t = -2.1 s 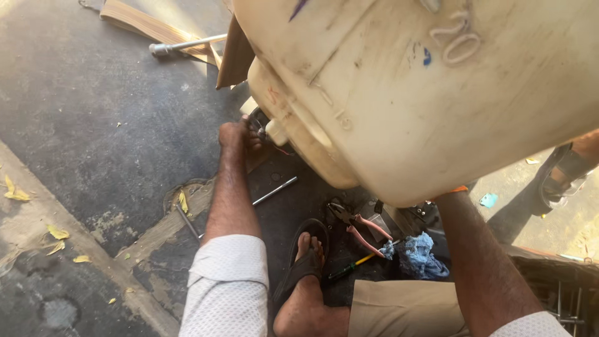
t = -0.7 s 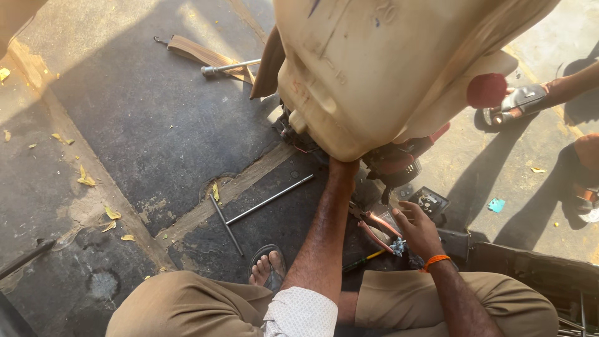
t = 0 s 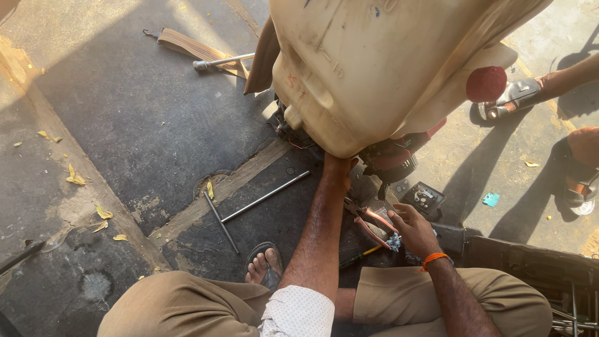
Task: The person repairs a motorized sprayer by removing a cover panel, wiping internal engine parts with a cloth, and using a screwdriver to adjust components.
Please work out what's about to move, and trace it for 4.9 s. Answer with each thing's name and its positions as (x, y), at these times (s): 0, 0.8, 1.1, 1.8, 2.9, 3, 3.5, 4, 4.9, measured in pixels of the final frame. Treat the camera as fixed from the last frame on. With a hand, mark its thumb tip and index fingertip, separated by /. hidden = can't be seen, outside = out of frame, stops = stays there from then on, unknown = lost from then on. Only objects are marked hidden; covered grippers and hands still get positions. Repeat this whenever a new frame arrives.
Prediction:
black plastic air filter housing: (422, 198) (422, 198) (422, 198) (422, 198) (422, 198) (422, 198) (422, 198) (422, 198) (394, 215)
left hand: (353, 140)/(346, 136) (355, 141)/(351, 135) (352, 149)/(351, 144) (353, 154)/(350, 156) (358, 153)/(351, 150) (361, 157)/(351, 153) (325, 168)/(319, 165) (359, 206)/(350, 208) (348, 194)/(356, 205)
right hand: (390, 213)/(397, 207) (386, 213)/(392, 207) (388, 214)/(393, 207) (373, 176)/(362, 179) (366, 162)/(360, 158) (365, 162)/(360, 159) (369, 215)/(372, 213) (407, 218)/(420, 218) (407, 231)/(414, 226)

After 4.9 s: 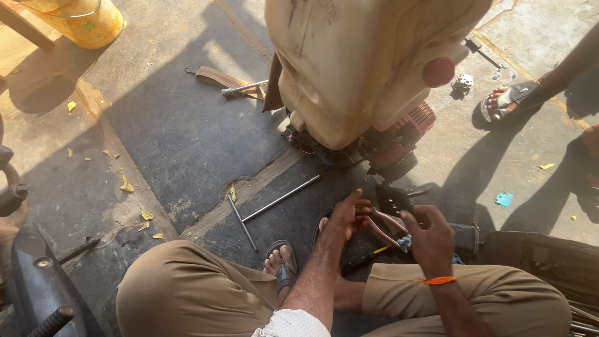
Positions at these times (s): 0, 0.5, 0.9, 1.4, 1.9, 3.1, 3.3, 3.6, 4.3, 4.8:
black plastic air filter housing: (393, 199) (384, 185) (371, 179) (358, 162) (366, 158) (369, 154) (368, 155) (368, 156) hidden hidden
left hand: (358, 188)/(368, 200) (323, 202)/(311, 205) (358, 167)/(370, 177) (337, 153)/(354, 155) (343, 152)/(359, 152) (348, 150)/(358, 148) (352, 150)/(358, 149) (354, 148)/(356, 150) (360, 146)/(359, 140) (375, 142)/(377, 142)
right hand: (404, 212)/(412, 208) (398, 195)/(400, 190) (378, 184)/(383, 176) (380, 225)/(383, 210) (370, 230)/(377, 220) (370, 229)/(377, 220) (370, 229)/(377, 221) (370, 230)/(376, 220) (370, 235)/(378, 227) (390, 160)/(389, 157)

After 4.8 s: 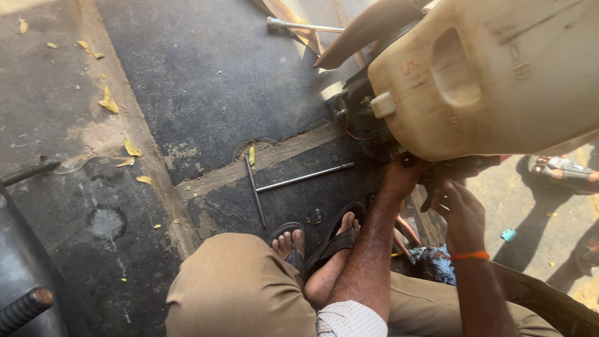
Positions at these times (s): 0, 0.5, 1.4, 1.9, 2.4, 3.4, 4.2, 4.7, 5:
left hand: (430, 159)/(422, 156) (431, 160)/(422, 155) (424, 163)/(421, 156) (418, 161)/(418, 160) (425, 163)/(420, 161) (418, 161)/(413, 152) (418, 162)/(411, 152) stops
right hand: (449, 187)/(442, 180) (445, 182)/(440, 179) (430, 189)/(432, 176) (428, 185)/(442, 180) (429, 186)/(442, 180) (448, 156)/(443, 155) (451, 152)/(448, 158) (450, 158)/(440, 157) (452, 153)/(446, 149)

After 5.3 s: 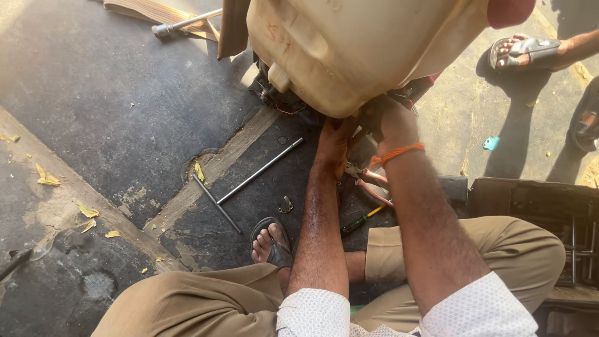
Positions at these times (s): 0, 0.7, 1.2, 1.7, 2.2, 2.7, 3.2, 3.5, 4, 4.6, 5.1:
left hand: (355, 113)/(351, 101) (355, 112)/(354, 102) (361, 114)/(357, 104) (363, 117)/(357, 104) (337, 107)/(336, 107) (349, 105)/(348, 108) (362, 117)/(358, 116) (365, 120)/(361, 119) (349, 116)/(347, 116) (348, 113)/(348, 110) (350, 109)/(357, 109)
right hand: (377, 96)/(377, 94) (377, 130)/(375, 120) (381, 101)/(375, 103) (380, 100)/(377, 100) (398, 117)/(422, 97) (366, 110)/(380, 85) (365, 106)/(390, 69) (365, 108)/(391, 74) (365, 111)/(396, 74) (363, 112)/(394, 68) (361, 113)/(389, 75)

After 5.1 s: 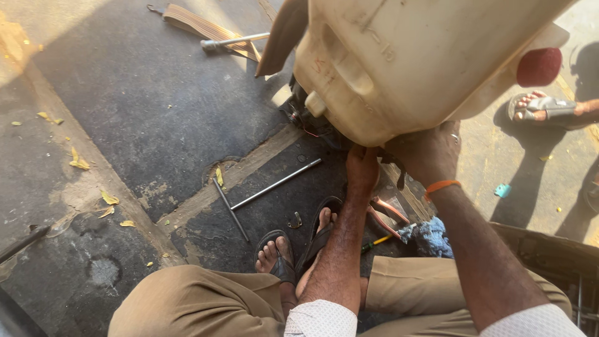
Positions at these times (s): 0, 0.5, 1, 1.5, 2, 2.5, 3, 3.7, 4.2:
blue cloth rag: (429, 237) (429, 237) (429, 237) (429, 237) (413, 246) (456, 228) (456, 226) (446, 221) (457, 249)
small U-shaped metal plate: (295, 221) (295, 221) hidden hidden hidden hidden (423, 223) stops
left hand: (371, 141)/(377, 141) (367, 139)/(371, 140) (277, 189)/(276, 194) (293, 224)/(284, 220) (331, 189)/(328, 188) (406, 188)/(403, 201) (427, 200)/(435, 201) (432, 203)/(443, 202) (428, 184)/(448, 184)
right hand: (382, 146)/(412, 115) (381, 143)/(409, 114) (427, 172)/(436, 163) (418, 197)/(419, 194) (415, 237)/(412, 226) (443, 232)/(445, 207) (453, 212)/(449, 202) (438, 224)/(438, 215) (464, 224)/(453, 209)

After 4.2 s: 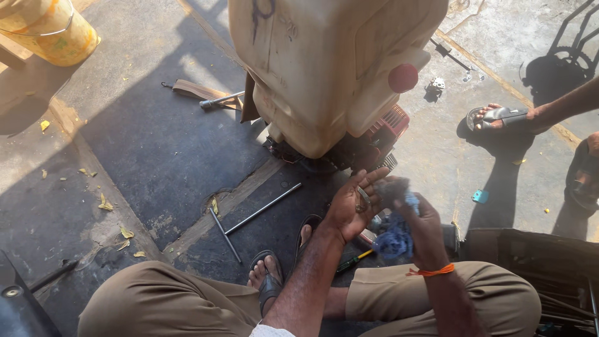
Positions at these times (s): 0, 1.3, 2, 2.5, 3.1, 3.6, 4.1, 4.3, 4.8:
blue cloth rag: (396, 223) (390, 210) (416, 210) (372, 190) stops
left hand: (361, 168)/(388, 169) (384, 196)/(385, 196) (368, 183)/(373, 188) (367, 185)/(361, 190) (341, 166)/(343, 164) (338, 159)/(343, 161) (338, 154)/(345, 154) (343, 153)/(347, 152) (345, 151)/(349, 149)
right hand: (401, 200)/(394, 190) (392, 196)/(383, 196) (426, 193)/(423, 194) (363, 204)/(362, 194) (345, 173)/(345, 173) (335, 166)/(344, 154) (345, 156)/(351, 155) (342, 157)/(349, 158) (331, 161)/(340, 159)

